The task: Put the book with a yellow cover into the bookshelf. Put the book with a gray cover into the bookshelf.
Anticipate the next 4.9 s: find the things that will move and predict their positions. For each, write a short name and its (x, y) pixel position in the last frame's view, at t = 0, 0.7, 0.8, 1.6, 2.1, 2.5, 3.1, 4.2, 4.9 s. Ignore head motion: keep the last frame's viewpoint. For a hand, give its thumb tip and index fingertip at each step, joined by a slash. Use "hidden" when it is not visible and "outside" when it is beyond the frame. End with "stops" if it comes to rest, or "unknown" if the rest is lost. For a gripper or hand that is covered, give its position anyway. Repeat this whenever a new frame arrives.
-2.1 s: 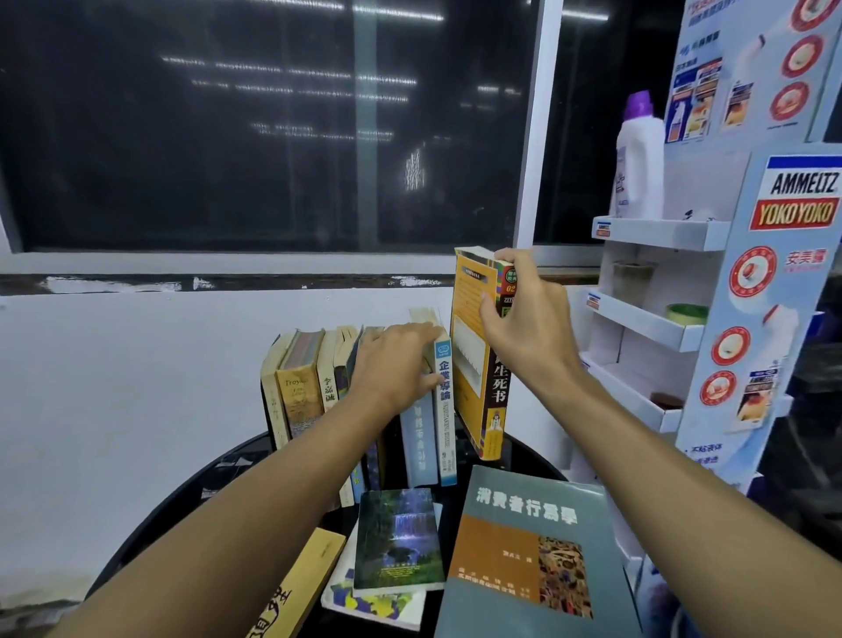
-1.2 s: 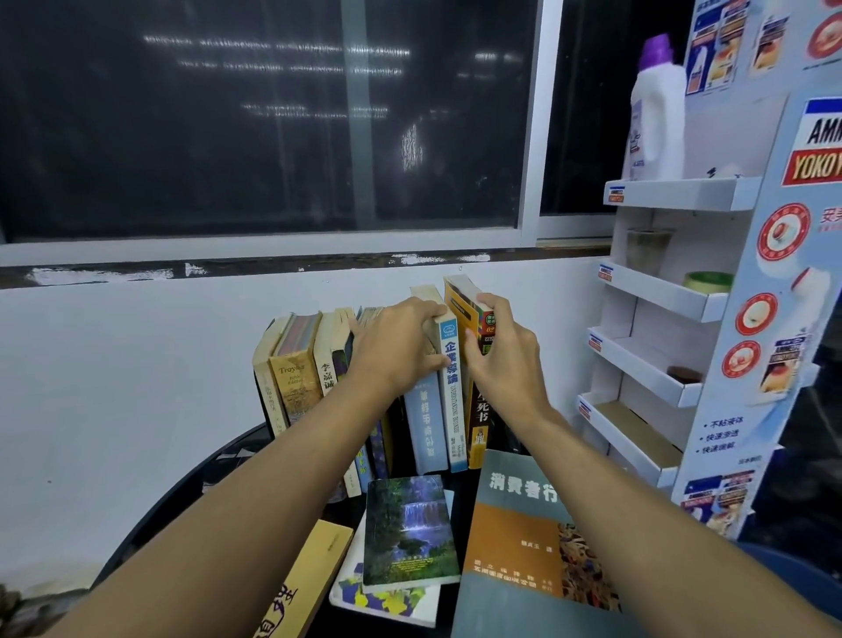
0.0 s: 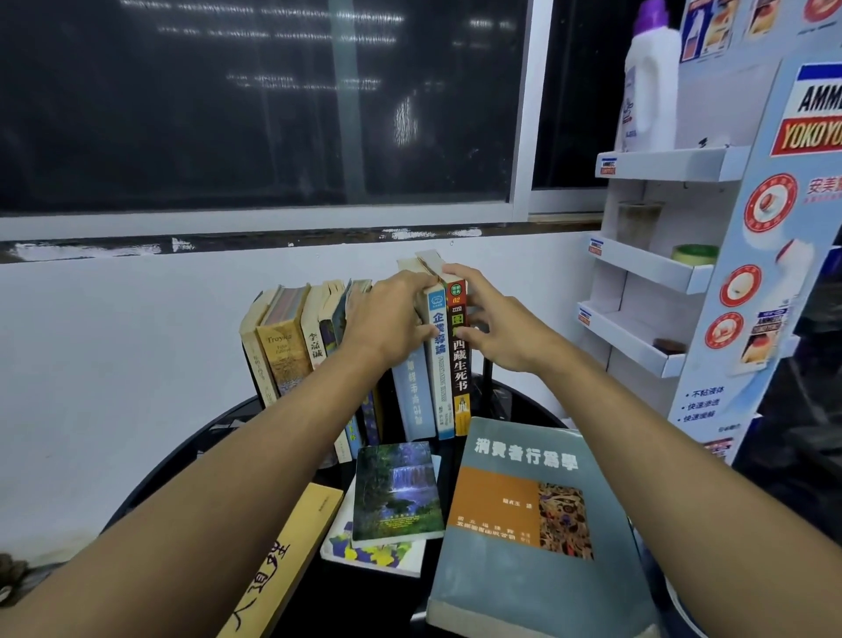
thick gray book with orange band: (533, 520) (533, 520) (533, 520) (525, 516) (528, 505) (525, 442) (538, 469) (587, 518) (618, 495)
left hand: (438, 328)/(434, 277) (470, 347)/(465, 297) (493, 389)/(483, 342) (517, 486)/(487, 430) (498, 474)/(470, 408) (453, 407)/(441, 346) (496, 461)/(463, 376) (637, 528)/(555, 395) (651, 498)/(587, 384)
right hand: (460, 331)/(446, 266) (501, 387)/(501, 335) (524, 413)/(523, 369) (566, 490)/(587, 443) (591, 464)/(599, 406) (585, 406)/(596, 342) (550, 423)/(571, 344) (571, 435)/(594, 353) (604, 416)/(647, 324)

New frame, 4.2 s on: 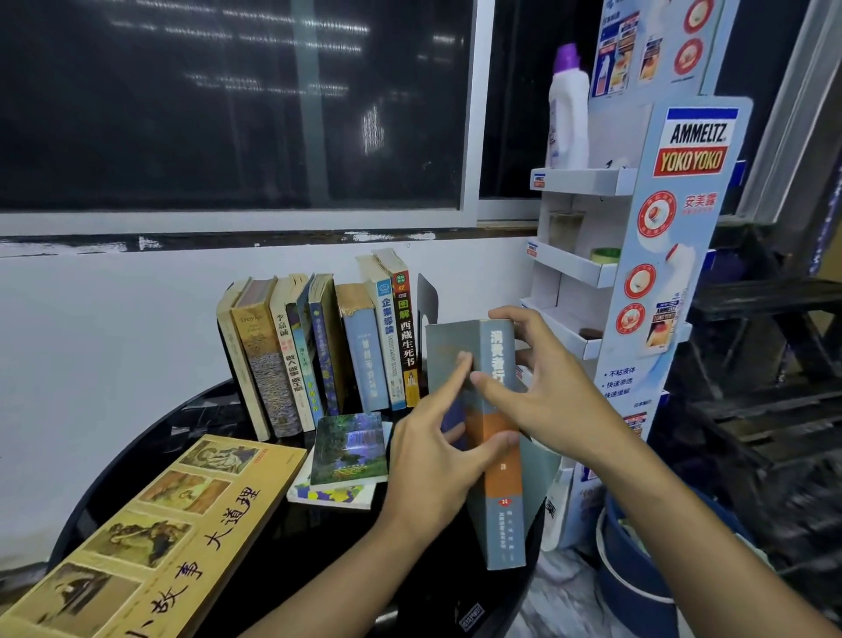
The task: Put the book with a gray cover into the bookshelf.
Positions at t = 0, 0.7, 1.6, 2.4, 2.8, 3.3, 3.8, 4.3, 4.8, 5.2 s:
thick gray book with orange band: (489, 441) (510, 419) (475, 301) (424, 198) (401, 208) (407, 283) (410, 307) (415, 314) (419, 323) (422, 327)
left hand: (516, 437)/(464, 349) (517, 408)/(484, 338) (410, 290)/(408, 256) (399, 291)/(387, 259) (395, 292)/(384, 259) (396, 292)/(383, 258) (395, 291)/(386, 255) (395, 292)/(391, 255) (401, 291)/(395, 256) (406, 288)/(402, 253)
right hand: (474, 376)/(490, 317) (496, 361)/(521, 294) (469, 251)/(496, 188) (417, 164)/(454, 103) (393, 183)/(428, 132) (399, 263)/(426, 219) (406, 291)/(429, 248) (411, 308)/(422, 250) (414, 310)/(411, 259) (416, 315)/(417, 262)

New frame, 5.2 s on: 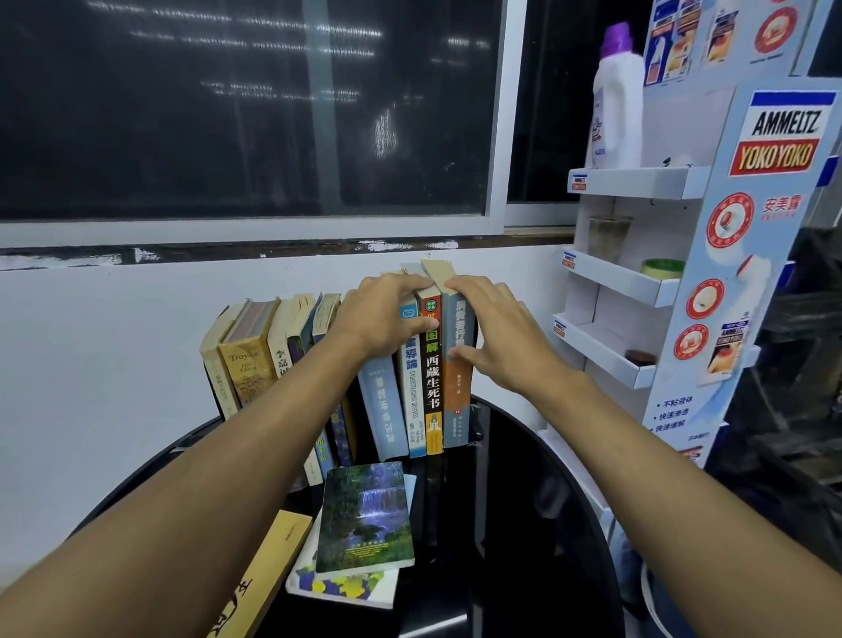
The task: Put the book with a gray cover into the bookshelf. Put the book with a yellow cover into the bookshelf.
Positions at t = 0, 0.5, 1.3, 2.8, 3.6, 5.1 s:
thick gray book with orange band: (457, 366) (462, 364) (462, 368) (436, 396) stops
yellow book with four cover pictures: (267, 572) (267, 572) (267, 572) outside outside outside
left hand: (436, 315)/(430, 271) (446, 319)/(437, 273) (420, 323)/(415, 273) (144, 599)/(138, 522) outside (284, 549)/(205, 432)
right hand: (446, 347)/(448, 282) (450, 343)/(458, 283) (444, 355)/(460, 280) outside/(229, 581) (71, 491)/(59, 422) (224, 479)/(238, 371)

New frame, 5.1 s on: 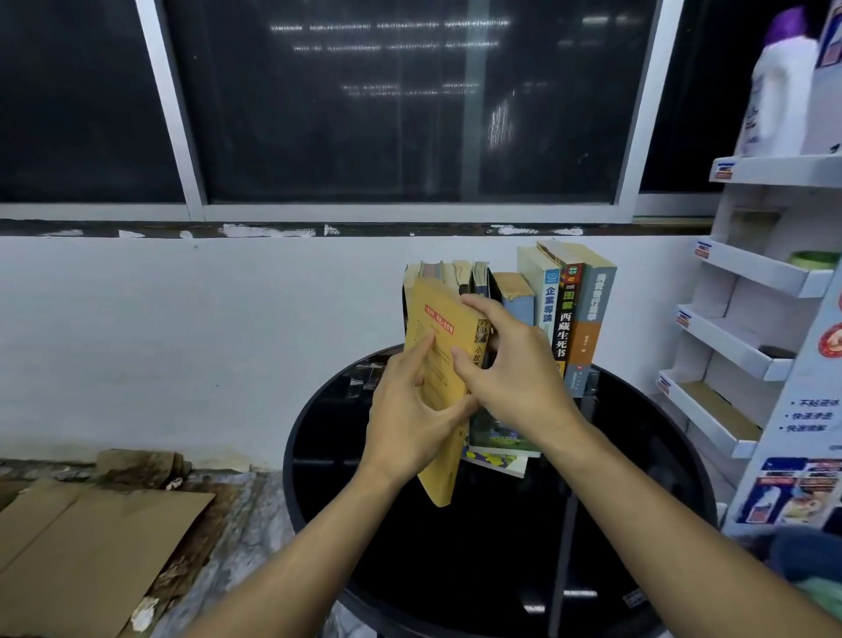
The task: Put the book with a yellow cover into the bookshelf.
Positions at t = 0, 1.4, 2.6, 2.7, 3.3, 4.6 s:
yellow book with four cover pictures: (445, 381) (539, 303) (498, 247) (496, 253) (495, 264) (490, 315)
left hand: (481, 392)/(430, 326) (475, 299)/(477, 277) (468, 302)/(469, 275) (468, 301)/(467, 274) (465, 301)/(465, 273) (474, 300)/(479, 271)
right hand: (452, 345)/(462, 286) (552, 241)/(562, 195) (498, 169)/(503, 134) (498, 174)/(503, 137) (498, 202)/(504, 172) (486, 282)/(490, 247)

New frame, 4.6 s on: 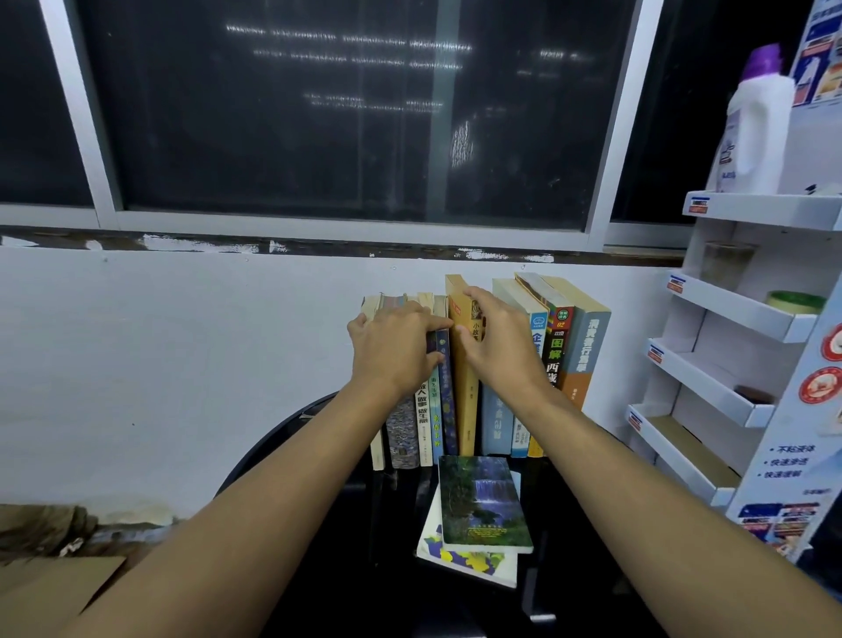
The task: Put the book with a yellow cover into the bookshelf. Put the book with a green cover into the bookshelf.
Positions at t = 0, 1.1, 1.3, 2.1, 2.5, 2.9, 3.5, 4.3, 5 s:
small green book with waterfall cover: (483, 504) (483, 504) (483, 504) (485, 503) (485, 503) (487, 496) (541, 448) (506, 306) (474, 286)
left hand: (446, 348)/(452, 311) (459, 349)/(448, 307) (456, 349)/(447, 310) (471, 476)/(459, 435) (503, 515)/(456, 467) (493, 516)/(460, 454) (476, 377)/(481, 341) (441, 337)/(450, 302) (437, 334)/(447, 296)
right hand: (460, 326)/(466, 283) (464, 346)/(461, 287) (463, 349)/(457, 289) (505, 482)/(509, 446) (496, 487)/(501, 459) (505, 486)/(507, 437) (547, 432)/(549, 369) (502, 293)/(522, 240) (470, 292)/(482, 247)

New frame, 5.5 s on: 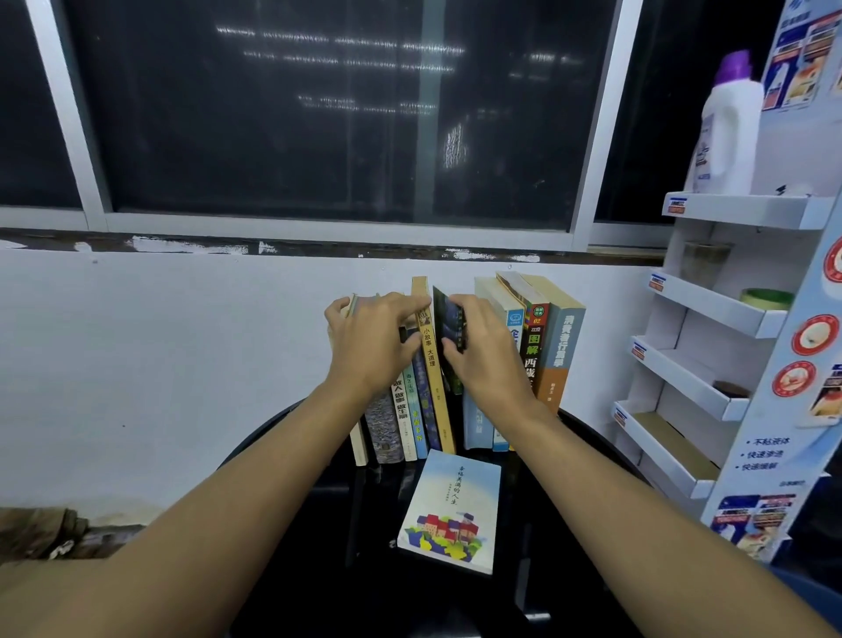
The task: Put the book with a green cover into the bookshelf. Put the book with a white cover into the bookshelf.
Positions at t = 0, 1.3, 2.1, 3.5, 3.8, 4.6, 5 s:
small green book with waterfall cover: (450, 335) (458, 408) (463, 410) (490, 426) stops
small white book with colorful houses: (450, 510) (450, 510) (450, 510) (462, 510) (461, 511) (503, 426) (507, 370)
left hand: (419, 326)/(429, 295) (425, 328)/(432, 294) (428, 331)/(434, 296) (472, 545)/(447, 484) (473, 555)/(449, 484) (451, 344)/(457, 302) (435, 323)/(440, 295)
right hand: (445, 340)/(448, 304) (462, 408)/(453, 367) (459, 410)/(452, 371) (481, 499)/(495, 455) (482, 482)/(496, 437) (518, 392)/(522, 342) (513, 339)/(528, 289)

